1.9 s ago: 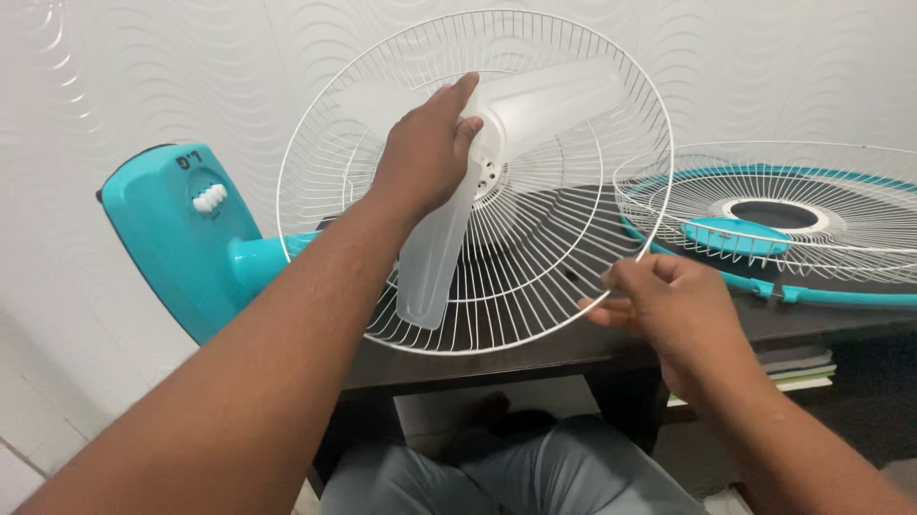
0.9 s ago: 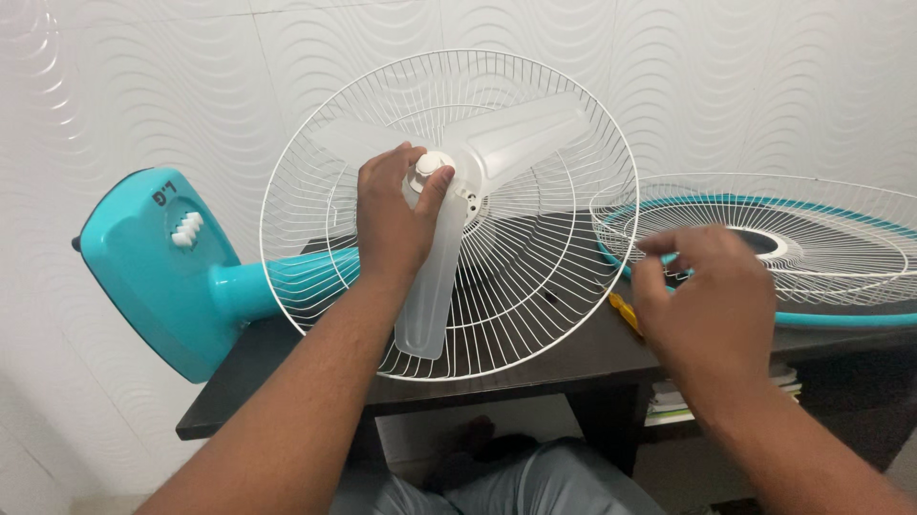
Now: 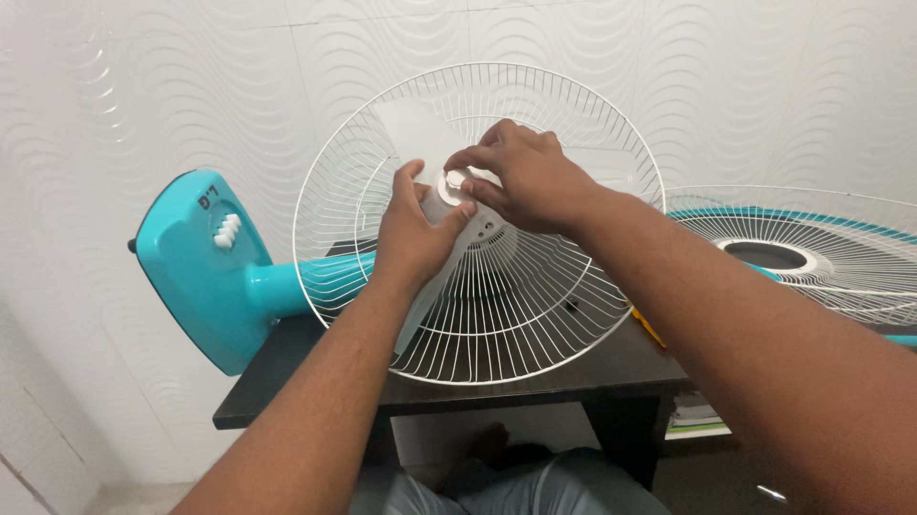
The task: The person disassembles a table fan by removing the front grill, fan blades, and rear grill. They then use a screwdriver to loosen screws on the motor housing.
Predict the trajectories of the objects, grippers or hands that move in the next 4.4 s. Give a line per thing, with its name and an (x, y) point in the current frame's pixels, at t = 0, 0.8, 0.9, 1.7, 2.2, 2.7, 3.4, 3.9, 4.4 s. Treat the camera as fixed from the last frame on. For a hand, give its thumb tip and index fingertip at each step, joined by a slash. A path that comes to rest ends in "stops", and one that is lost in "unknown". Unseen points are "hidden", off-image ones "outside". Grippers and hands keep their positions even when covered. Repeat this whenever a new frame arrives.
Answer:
left hand: (468, 210)/(415, 163) (469, 224)/(434, 166) (467, 225)/(436, 164) (480, 273)/(427, 164) (454, 273)/(435, 161) (470, 266)/(433, 161) (462, 270)/(436, 163) (460, 270)/(435, 164) (468, 269)/(433, 163)
right hand: (463, 193)/(450, 172) (454, 208)/(464, 175) (456, 207)/(466, 174) (439, 187)/(470, 171) (447, 198)/(477, 166) (438, 184)/(484, 191) (452, 196)/(492, 190) (453, 196)/(491, 192) (454, 191)/(464, 164)

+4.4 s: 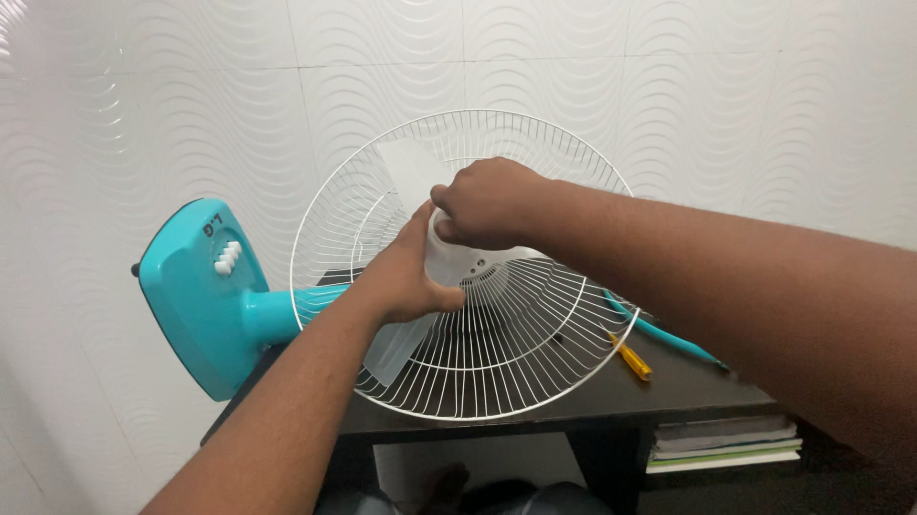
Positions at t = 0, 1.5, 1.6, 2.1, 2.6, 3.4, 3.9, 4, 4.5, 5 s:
white round blade cap: (438, 220) (456, 221) (453, 221) (453, 222) (453, 223) (453, 223) (454, 222) (453, 223) (449, 222) (460, 223)
right hand: (447, 230)/(456, 204) (464, 254)/(445, 209) (462, 250)/(449, 210) (446, 245)/(449, 214) (444, 254)/(452, 216) (458, 265)/(458, 222) stops

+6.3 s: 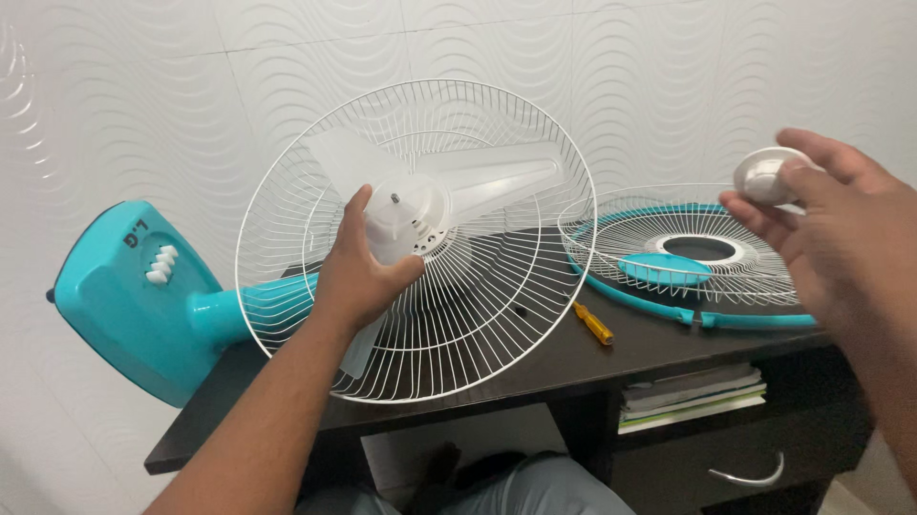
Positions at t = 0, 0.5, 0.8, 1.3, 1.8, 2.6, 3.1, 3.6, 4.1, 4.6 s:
white round blade cap: (771, 177) (775, 270) (771, 271) (766, 273) (756, 269) stops
translucent three-blade fan propeller: (404, 212) (406, 208) (405, 212) (404, 212) (405, 212) (407, 204) (406, 205) (404, 199) (409, 200) (397, 185)
left hand: (417, 266)/(360, 186) (419, 264)/(362, 185) (417, 265)/(360, 188) (418, 269)/(359, 190) (430, 264)/(360, 190) (329, 278)/(295, 238) (307, 337)/(301, 297) stops
right hand: (787, 163)/(793, 142) (763, 268)/(771, 259) (754, 279)/(770, 269) (739, 274)/(768, 258) (501, 218)/(515, 236) (422, 259)/(409, 272) (421, 280)/(414, 248) (427, 277)/(415, 240) (418, 220)/(420, 211) (408, 214)/(407, 193)

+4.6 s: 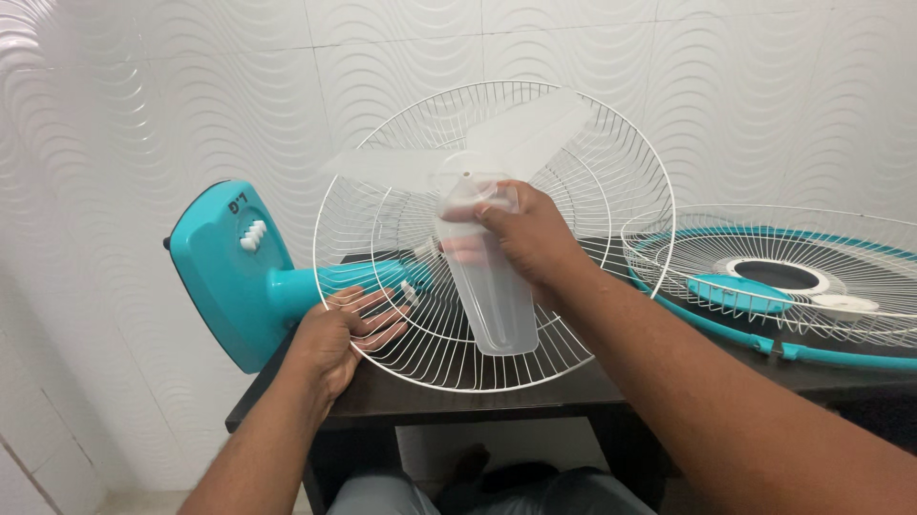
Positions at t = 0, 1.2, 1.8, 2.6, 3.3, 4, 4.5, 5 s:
translucent three-blade fan propeller: (473, 183) (573, 187) (859, 212) (818, 279) (756, 282) stops
teal table fan with white rear grill: (421, 260) (421, 257) (426, 258) (429, 257) (426, 263) (439, 262) stops
right hand: (478, 212)/(475, 192) (580, 232)/(565, 242) (874, 195)/(872, 215) (852, 302)/(852, 322) (641, 215)/(684, 193) (665, 269)/(725, 219) (473, 244)/(508, 212) (488, 248)/(498, 215)

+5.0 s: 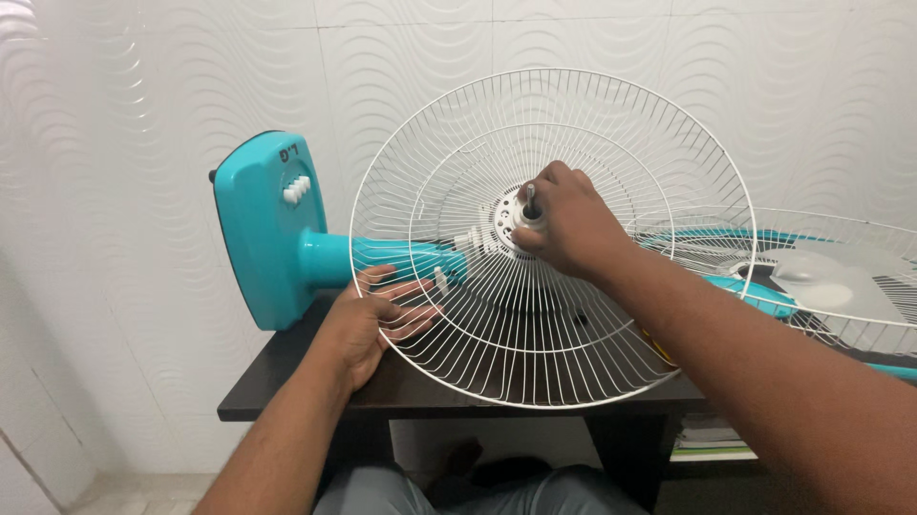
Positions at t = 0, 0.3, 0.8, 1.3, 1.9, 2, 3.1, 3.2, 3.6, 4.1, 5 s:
left hand: (397, 312)/(390, 267) (398, 310)/(391, 267) (413, 295)/(410, 281) (408, 293)/(411, 278) (408, 293)/(409, 279) (406, 292)/(409, 279) (410, 295)/(408, 280) stops
right hand: (519, 237)/(529, 204) (521, 238)/(523, 198) (521, 232)/(548, 199) (525, 235)/(529, 204) (528, 240)/(517, 203) (529, 240)/(515, 203) (534, 242)/(517, 201) (537, 244)/(515, 201) (550, 240)/(513, 212) (517, 212)/(563, 210) (531, 239)/(529, 209)

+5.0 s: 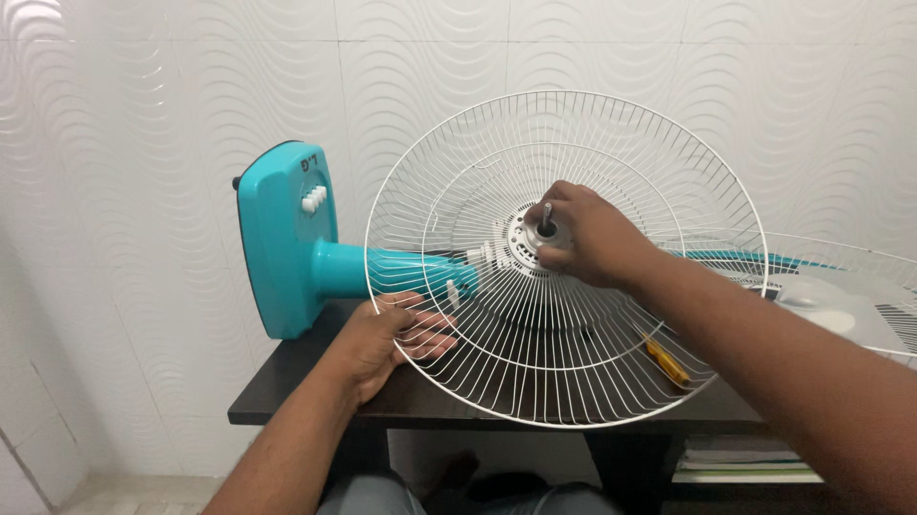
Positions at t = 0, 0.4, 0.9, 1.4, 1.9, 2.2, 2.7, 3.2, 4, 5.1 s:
right hand: (537, 254)/(536, 225) (543, 258)/(562, 217) (554, 235)/(549, 205) (514, 239)/(548, 220) (529, 248)/(546, 216) (532, 250)/(550, 215) (553, 240)/(565, 218) (520, 234)/(562, 221) (540, 248)/(558, 213) (526, 242)/(562, 220)

